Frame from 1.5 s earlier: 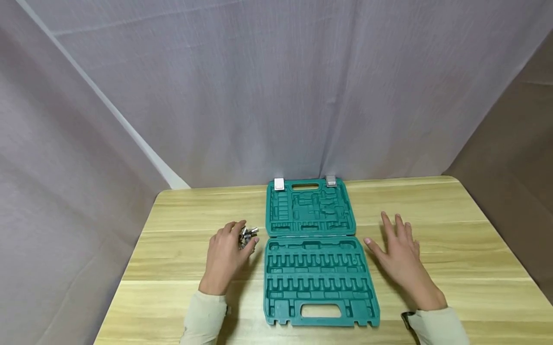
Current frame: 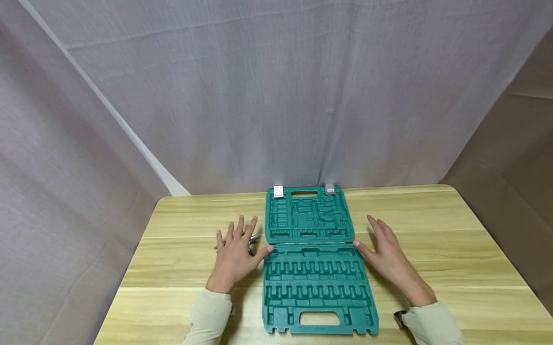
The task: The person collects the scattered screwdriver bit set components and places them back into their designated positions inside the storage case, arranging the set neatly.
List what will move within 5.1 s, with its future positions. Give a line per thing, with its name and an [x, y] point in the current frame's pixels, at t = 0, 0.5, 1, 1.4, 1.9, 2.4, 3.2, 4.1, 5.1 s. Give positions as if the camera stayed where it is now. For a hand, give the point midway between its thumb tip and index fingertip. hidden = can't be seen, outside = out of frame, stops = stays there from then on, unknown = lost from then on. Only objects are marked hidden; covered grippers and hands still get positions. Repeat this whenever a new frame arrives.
chrome bit socket with dark tip: [254, 238] [254, 238] [254, 238] [254, 238] [254, 238] [254, 238] [254, 238] hidden [254, 225]
left hand: [273, 231] [277, 233] [279, 241] [277, 246] [277, 248] [277, 250] [263, 240] [268, 236] [266, 224]
right hand: [370, 227] [365, 234] [365, 245] [365, 250] stops

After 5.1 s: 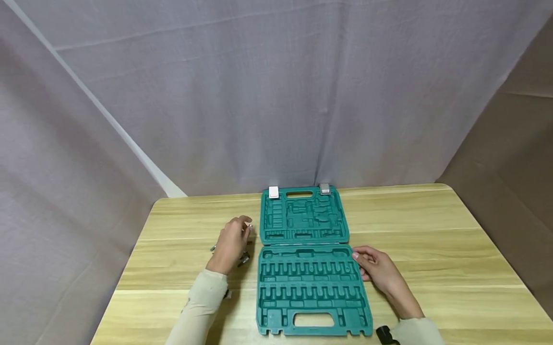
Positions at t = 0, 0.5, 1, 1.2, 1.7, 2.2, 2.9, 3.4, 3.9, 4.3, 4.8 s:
chrome bit socket with dark tip: [249, 225] [250, 230] [253, 238] [255, 241] [259, 250] [264, 255] [269, 263] [272, 269] stops
left hand: [261, 225] [263, 227] [263, 231] [265, 235] [268, 242] [272, 246] [278, 256] [282, 261] stops

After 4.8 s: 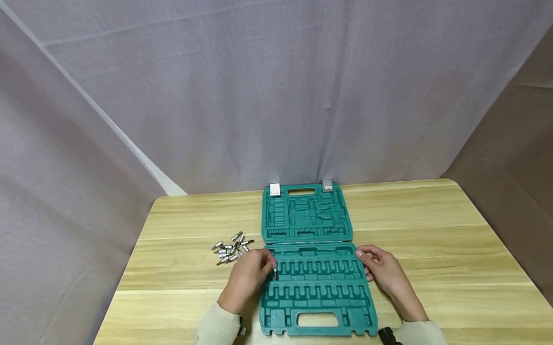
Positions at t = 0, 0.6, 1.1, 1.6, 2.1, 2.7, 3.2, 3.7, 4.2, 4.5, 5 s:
left hand: [284, 264] [283, 264] [282, 262] [282, 264] [262, 250] [255, 244] [255, 245] [254, 245] [252, 242] stops

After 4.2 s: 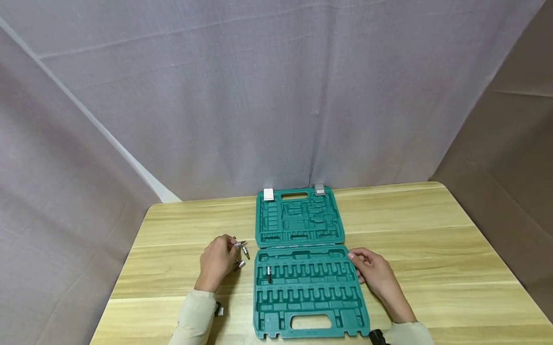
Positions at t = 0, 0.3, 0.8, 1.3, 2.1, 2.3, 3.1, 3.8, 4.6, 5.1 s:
chrome bit socket with dark tip: [240, 243] [238, 241] [239, 245] [241, 252] [248, 262] [251, 265] [268, 283] [276, 294] [274, 296] [271, 296]
left hand: [246, 246] [246, 243] [248, 243] [249, 247] [259, 255] [263, 259] [278, 276] [285, 286] stops

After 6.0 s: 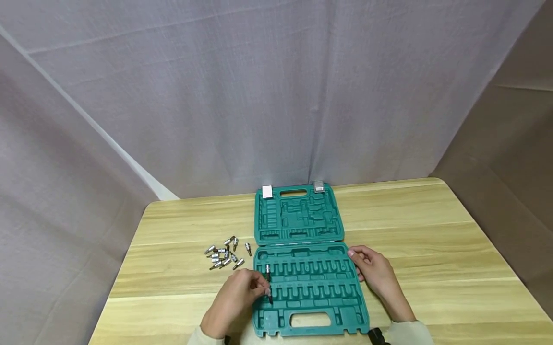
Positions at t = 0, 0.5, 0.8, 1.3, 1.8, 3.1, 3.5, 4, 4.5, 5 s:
left hand: [276, 289] [277, 291] [278, 291] [279, 291] [278, 290] [267, 264] [257, 249] stops

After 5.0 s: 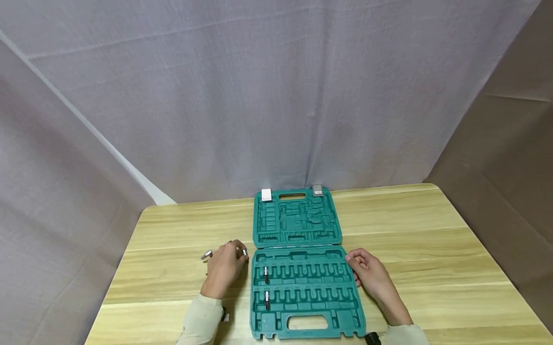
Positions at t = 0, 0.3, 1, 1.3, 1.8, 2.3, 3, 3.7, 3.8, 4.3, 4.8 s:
chrome bit socket with dark tip: [245, 253] [245, 254] [242, 255] [242, 254] [246, 259] [259, 267] [268, 273] [271, 273] stops
left hand: [256, 254] [255, 257] [252, 257] [251, 256] [254, 260] [269, 264] [278, 269] [281, 267] stops

